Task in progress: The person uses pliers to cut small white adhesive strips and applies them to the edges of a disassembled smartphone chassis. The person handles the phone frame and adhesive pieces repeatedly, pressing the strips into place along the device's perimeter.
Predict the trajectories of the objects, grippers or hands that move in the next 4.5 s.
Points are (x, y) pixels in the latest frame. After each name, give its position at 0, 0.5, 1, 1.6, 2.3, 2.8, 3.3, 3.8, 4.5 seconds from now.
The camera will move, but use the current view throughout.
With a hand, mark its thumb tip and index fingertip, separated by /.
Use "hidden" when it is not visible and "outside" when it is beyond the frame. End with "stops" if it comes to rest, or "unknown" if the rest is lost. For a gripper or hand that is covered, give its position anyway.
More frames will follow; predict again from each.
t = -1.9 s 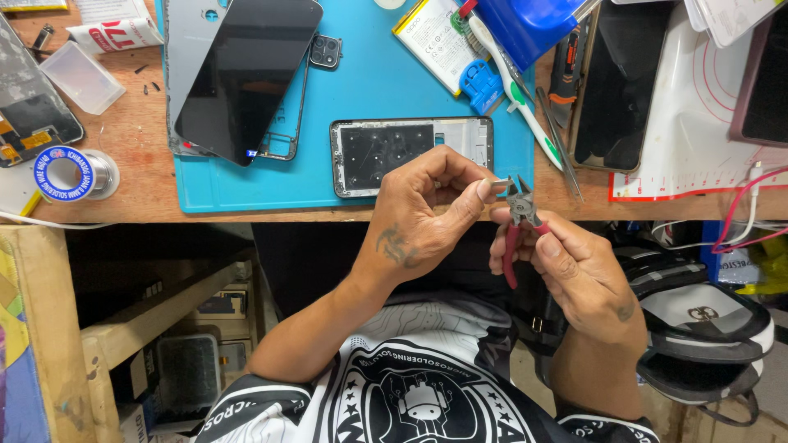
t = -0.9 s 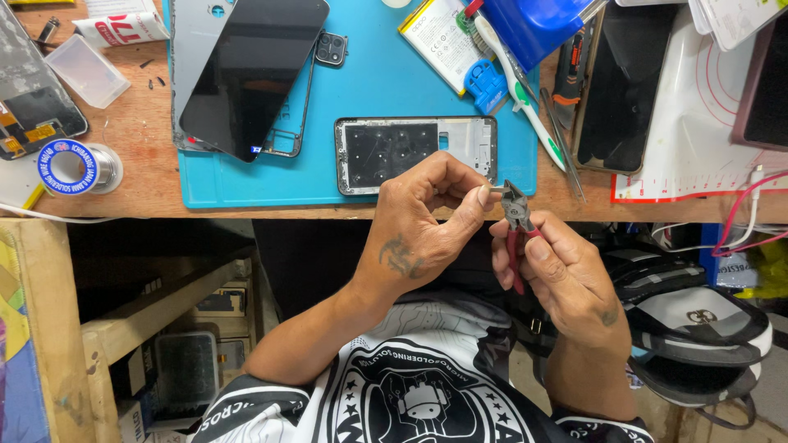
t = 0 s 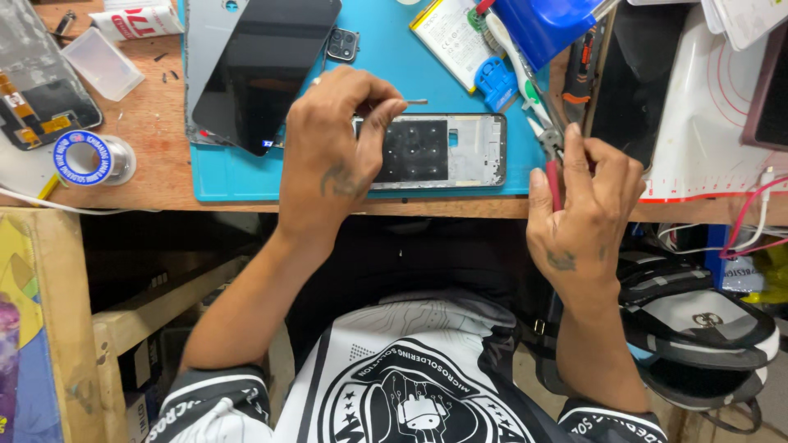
red-handled cutting pliers: (552, 145) (545, 122) stops
small white adhesive strip: (415, 102) (409, 67) (427, 220) (451, 213) (453, 212) (457, 216) (456, 220) (459, 220) (465, 218)
left hand: (399, 100)/(393, 100) (399, 64)/(391, 62) (426, 226)/(415, 212) (438, 216)/(452, 207) (438, 216)/(451, 202) (445, 220)/(454, 202) (452, 231)/(454, 203) (457, 234)/(444, 206) (459, 230)/(452, 205)
right hand: (533, 178)/(570, 135) (527, 155)/(568, 112) (444, 236)/(444, 216) (469, 217)/(475, 202) (465, 214)/(478, 208) (458, 222)/(476, 219) (465, 232)/(479, 220) (475, 234)/(487, 221) (480, 232)/(490, 218)

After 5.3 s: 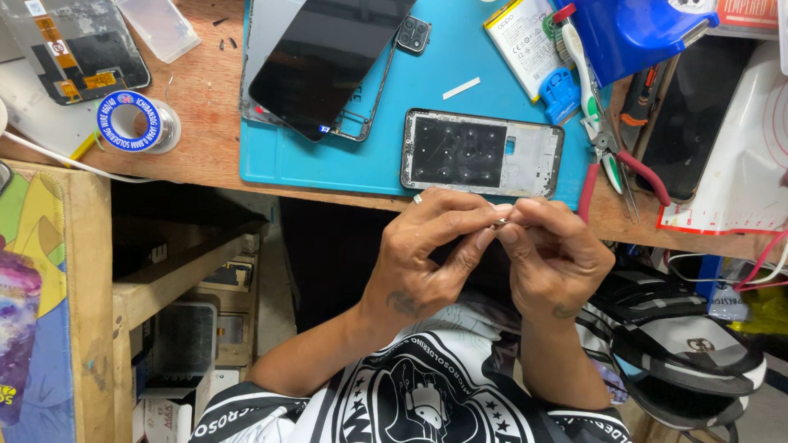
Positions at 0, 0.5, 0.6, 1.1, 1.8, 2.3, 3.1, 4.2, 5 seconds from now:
smartphone chassis with black panel: (483, 154) (483, 154) (483, 154) (483, 154) (483, 154) (487, 151) (519, 173) stops
small white adhesive strip: (499, 223) (495, 223) (494, 222) (488, 217) (502, 178) (486, 161) (479, 174) stops
left hand: (492, 237)/(501, 212) (489, 235)/(494, 200) (491, 233)/(487, 204) (488, 224)/(476, 217) (437, 156)/(416, 81) (438, 160)/(426, 81) (465, 175)/(443, 111) (470, 181)/(453, 141) (469, 180)/(454, 143)
right hand: (504, 229)/(526, 206) (500, 220)/(512, 217) (502, 224)/(517, 219) (497, 228)/(515, 221) (505, 183)/(515, 174) (490, 173)/(508, 168) (483, 183)/(501, 177) (484, 174)/(502, 171) (486, 172)/(500, 169)

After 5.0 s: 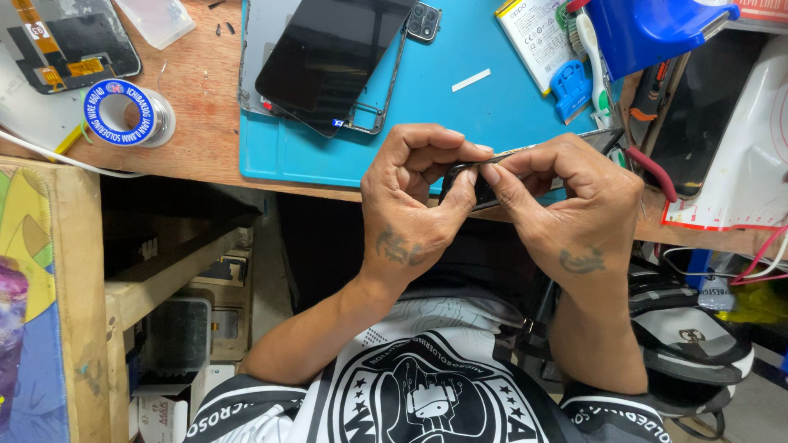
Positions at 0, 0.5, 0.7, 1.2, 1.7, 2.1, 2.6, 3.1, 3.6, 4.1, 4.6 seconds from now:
smartphone chassis with black panel: (527, 170) (525, 168) (524, 166) (522, 164) (522, 163) (522, 163) (522, 161) (521, 158) (519, 156) (514, 158) (515, 151)
left hand: (473, 175)/(459, 137) (471, 171)/(455, 136) (470, 172)/(452, 135) (471, 172)/(452, 137) (469, 171)/(449, 136) (468, 172)/(448, 135) (468, 171)/(449, 136) (475, 166)/(443, 131) (473, 163)/(444, 128) (471, 163)/(441, 137) (469, 165)/(439, 135)
right hand: (491, 166)/(505, 163) (496, 169)/(506, 163) (497, 162)/(508, 164) (493, 159)/(509, 171) (493, 158)/(509, 170) (492, 158)/(508, 170) (492, 157)/(508, 171) (491, 169)/(504, 164) (494, 164)/(503, 162) (520, 149)/(531, 156) (493, 164)/(503, 164)

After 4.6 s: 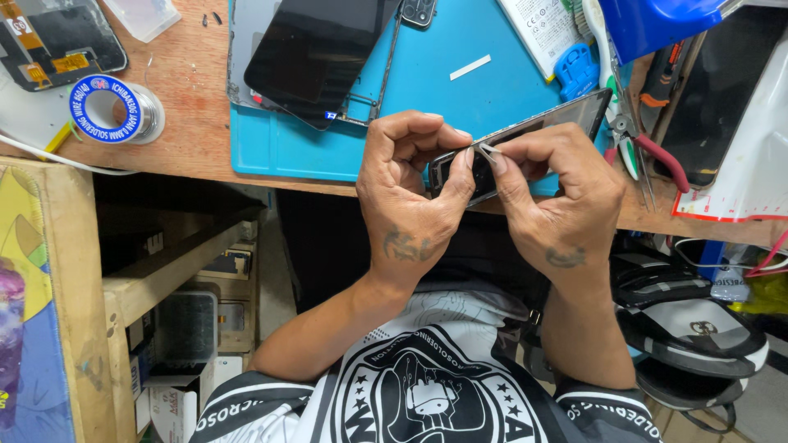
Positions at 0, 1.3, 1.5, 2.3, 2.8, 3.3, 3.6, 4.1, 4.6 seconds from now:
small white adhesive strip: (486, 150) (510, 112) stops
small white adhesive strip: (469, 66) (469, 66) (469, 66) (469, 66) (469, 66) (458, 75) (464, 72) (460, 66) (487, 79)
left hand: (470, 156)/(439, 126) (448, 158)/(424, 125) (446, 156)/(423, 126) (448, 150)/(419, 120) (441, 146)/(419, 123) (459, 154)/(441, 107) (466, 151)/(448, 105) (451, 142)/(443, 76) (455, 120)/(447, 71)
right hand: (495, 155)/(506, 155) (458, 148)/(551, 59) (450, 140)/(562, 46) (496, 147)/(497, 129) (468, 171)/(446, 153) (476, 78)/(472, 68) (483, 75)/(493, 69) (485, 63)/(485, 54) (495, 80)/(527, 28)

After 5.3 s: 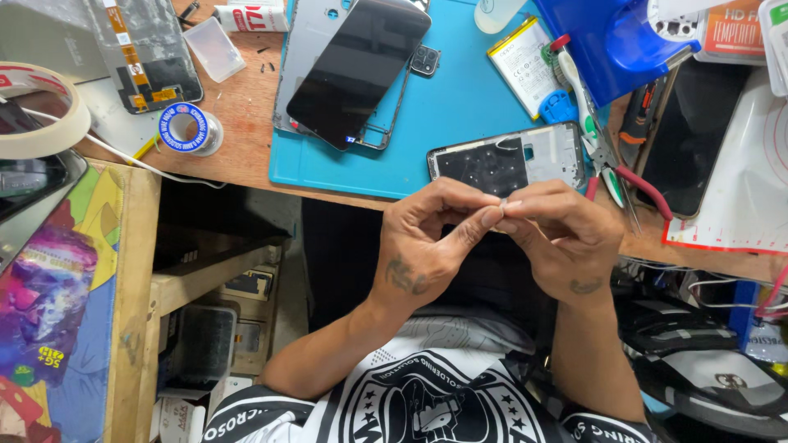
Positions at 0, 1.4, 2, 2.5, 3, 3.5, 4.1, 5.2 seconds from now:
small white adhesive strip: (504, 206) (496, 280) (498, 278) (492, 271) (497, 268) (495, 270) (492, 266) (498, 280)
left hand: (494, 216)/(493, 206) (482, 284)/(492, 275) (487, 283)/(496, 274) (494, 298)/(484, 245) (497, 293)/(491, 262) (493, 284)/(494, 264) (477, 265)/(486, 263) (497, 271)/(496, 273)
right hand: (499, 222)/(512, 203) (497, 284)/(507, 278) (497, 284)/(508, 277) (499, 279)/(506, 270) (505, 279)/(506, 268) (502, 278)/(514, 264) (508, 273)/(506, 261) (494, 285)/(504, 269)

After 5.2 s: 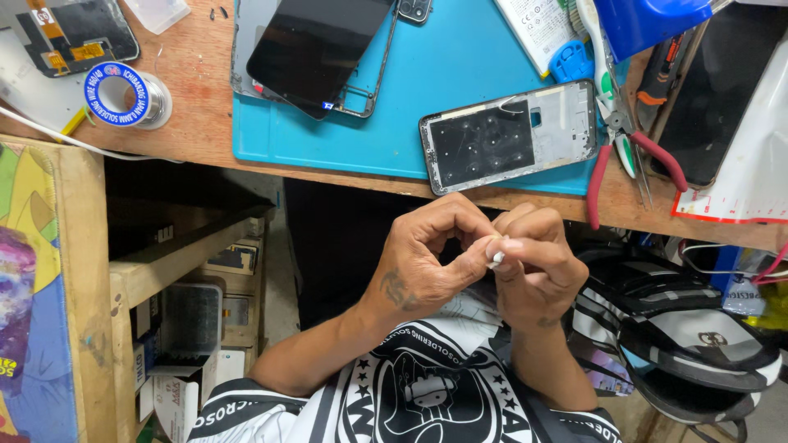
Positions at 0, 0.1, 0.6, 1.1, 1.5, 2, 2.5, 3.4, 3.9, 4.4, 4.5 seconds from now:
small white adhesive strip: (510, 111) (510, 111) (510, 111) (526, 99) (532, 94) stops
small white adhesive strip: (496, 258) (494, 267) (544, 209) (519, 191) (476, 173) (465, 172) stops
left hand: (494, 247)/(493, 249) (497, 245)/(495, 247) (464, 216)/(433, 113) (467, 185)/(442, 93) (457, 178)/(439, 75) (445, 185)/(442, 82) (444, 186)/(440, 84) (457, 173)/(441, 87) (460, 172)/(439, 86) (452, 171)/(437, 86) (449, 168)/(439, 77)
right hand: (491, 262)/(502, 245) (488, 259)/(498, 252) (548, 206)/(553, 211) (531, 197)/(544, 186) (496, 183)/(503, 169) (488, 179)/(491, 168) stops

